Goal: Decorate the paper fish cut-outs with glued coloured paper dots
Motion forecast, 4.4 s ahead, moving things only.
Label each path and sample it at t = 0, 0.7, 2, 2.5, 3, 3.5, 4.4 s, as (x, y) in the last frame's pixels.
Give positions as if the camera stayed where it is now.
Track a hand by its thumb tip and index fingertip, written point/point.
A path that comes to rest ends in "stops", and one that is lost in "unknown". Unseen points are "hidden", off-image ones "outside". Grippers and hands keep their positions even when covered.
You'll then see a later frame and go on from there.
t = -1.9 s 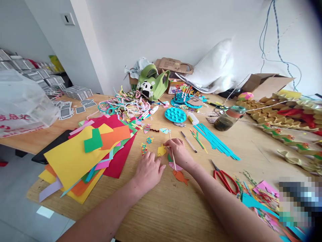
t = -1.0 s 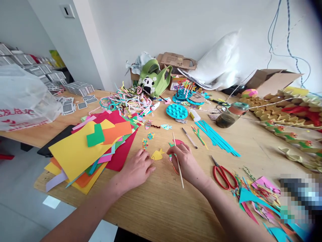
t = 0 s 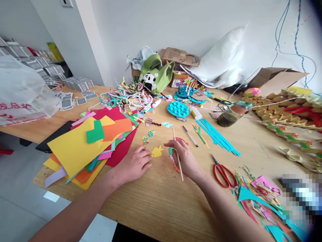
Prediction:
thin wooden stick: (178, 154) (179, 156) (159, 130) (164, 128) (162, 133) (160, 135) (160, 136)
right hand: (174, 151)/(165, 147) (172, 148)/(167, 146) (152, 134)/(154, 140) (156, 131)/(157, 139) (156, 136)/(158, 145) stops

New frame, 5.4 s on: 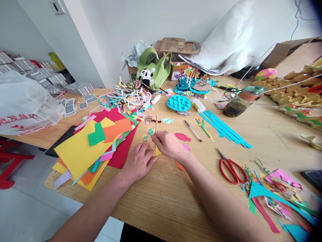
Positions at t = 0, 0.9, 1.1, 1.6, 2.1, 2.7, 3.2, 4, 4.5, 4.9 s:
thin wooden stick: (156, 132) (165, 125) (161, 127) (175, 109) (195, 92) (173, 146) (172, 155) (174, 190) (168, 161) (172, 168)
left hand: (155, 158)/(154, 152) (155, 158)/(155, 152) (156, 162)/(157, 157) (159, 168)/(160, 161) (158, 169)/(159, 160) (154, 170)/(157, 161) (152, 170)/(155, 160) (150, 170)/(152, 158) stops
right hand: (152, 136)/(156, 144) (163, 128)/(163, 135) (162, 131)/(164, 137) (173, 117)/(170, 125) (194, 107)/(187, 102) (170, 141)/(165, 140) (175, 152)/(164, 145) (176, 177)/(165, 174) (171, 157)/(161, 154) (172, 163)/(162, 157)

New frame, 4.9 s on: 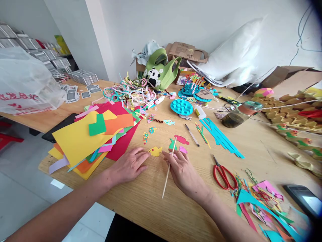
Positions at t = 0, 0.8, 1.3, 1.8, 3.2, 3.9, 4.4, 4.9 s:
thin wooden stick: (170, 167) (173, 163) (166, 112) (158, 117) (153, 124) (163, 118) (173, 136) (172, 138)
left hand: (147, 166)/(151, 155) (147, 165)/(151, 154) (148, 166)/(153, 155) (152, 171)/(157, 158) (158, 171)/(158, 155) stops
right hand: (170, 162)/(161, 156) (167, 154)/(161, 150) (169, 101)/(161, 114) (148, 119)/(149, 129) (145, 129)/(148, 137) (154, 122)/(154, 132) (165, 138)/(163, 147) (163, 140)/(162, 149)

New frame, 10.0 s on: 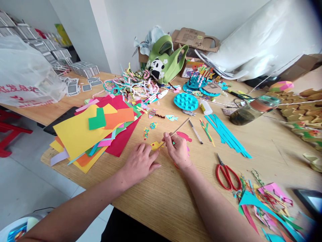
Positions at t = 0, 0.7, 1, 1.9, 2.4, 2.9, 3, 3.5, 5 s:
thin wooden stick: (174, 133) (176, 132) (176, 132) (176, 131) (179, 129) (174, 105) (170, 100) (162, 110) (153, 116)
right hand: (165, 133)/(163, 144) (167, 131)/(164, 141) (169, 131)/(165, 140) (166, 132)/(163, 142) (169, 130)/(165, 140) (159, 106)/(157, 117) (156, 101)/(154, 113) (153, 113)/(153, 122) (145, 121)/(149, 129)

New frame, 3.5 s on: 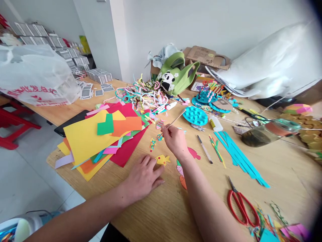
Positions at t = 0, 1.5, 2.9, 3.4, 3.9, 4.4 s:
thin wooden stick: (173, 123) (162, 129) (180, 143) stops
right hand: (162, 126)/(162, 134) (154, 133)/(157, 142) (170, 145)/(170, 154) stops

